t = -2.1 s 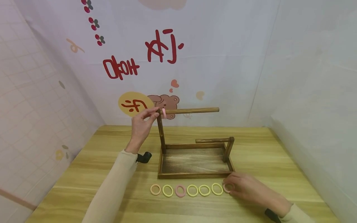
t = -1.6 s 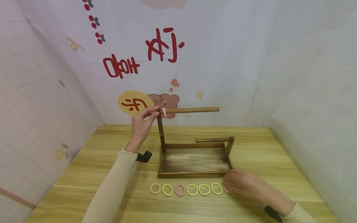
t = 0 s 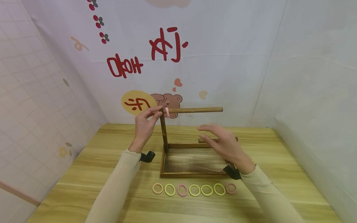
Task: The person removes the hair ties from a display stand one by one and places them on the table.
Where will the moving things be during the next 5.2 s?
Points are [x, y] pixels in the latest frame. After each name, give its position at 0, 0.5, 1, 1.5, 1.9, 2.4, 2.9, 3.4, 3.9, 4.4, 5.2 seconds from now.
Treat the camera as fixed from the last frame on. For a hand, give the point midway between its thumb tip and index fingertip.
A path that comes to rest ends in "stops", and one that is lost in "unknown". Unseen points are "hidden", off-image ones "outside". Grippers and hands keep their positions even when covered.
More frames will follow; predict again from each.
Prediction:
light pink hair tie: [167, 112] [167, 112] [167, 112] [167, 112] [167, 112] [167, 112] [168, 112] [169, 112] [172, 111] [174, 111] [177, 111]
right hand: [199, 134] [187, 122] [176, 115] [168, 112] [166, 111] [163, 112] [165, 112] [168, 113] [170, 112] [172, 112] [176, 112]

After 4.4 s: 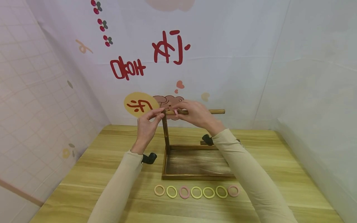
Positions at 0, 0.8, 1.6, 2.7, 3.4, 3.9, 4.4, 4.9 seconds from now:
light pink hair tie: [176, 113] [179, 112] [183, 113] [188, 113] [190, 112] [191, 112] [193, 112] [196, 112]
right hand: [174, 113] [178, 114] [181, 114] [187, 114] [189, 113] [191, 113] [193, 113] [194, 113]

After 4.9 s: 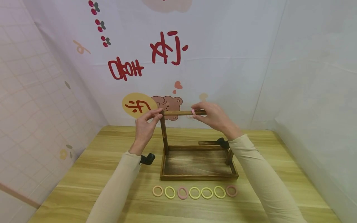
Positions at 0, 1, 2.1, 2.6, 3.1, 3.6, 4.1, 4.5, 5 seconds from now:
light pink hair tie: [194, 112] [197, 113] [202, 112] [204, 112] [206, 112] [208, 112] [209, 112] [212, 112] [215, 112]
right hand: [192, 114] [196, 114] [202, 114] [204, 114] [206, 114] [208, 113] [209, 113] [211, 113] [214, 112]

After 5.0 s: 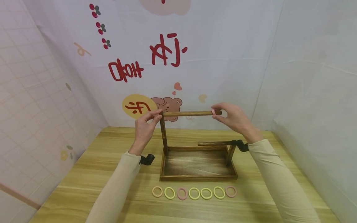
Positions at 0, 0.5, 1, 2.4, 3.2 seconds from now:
light pink hair tie: [214, 112] [216, 112] [218, 112] [243, 133] hidden
right hand: [213, 113] [216, 112] [219, 113] [242, 134] unknown

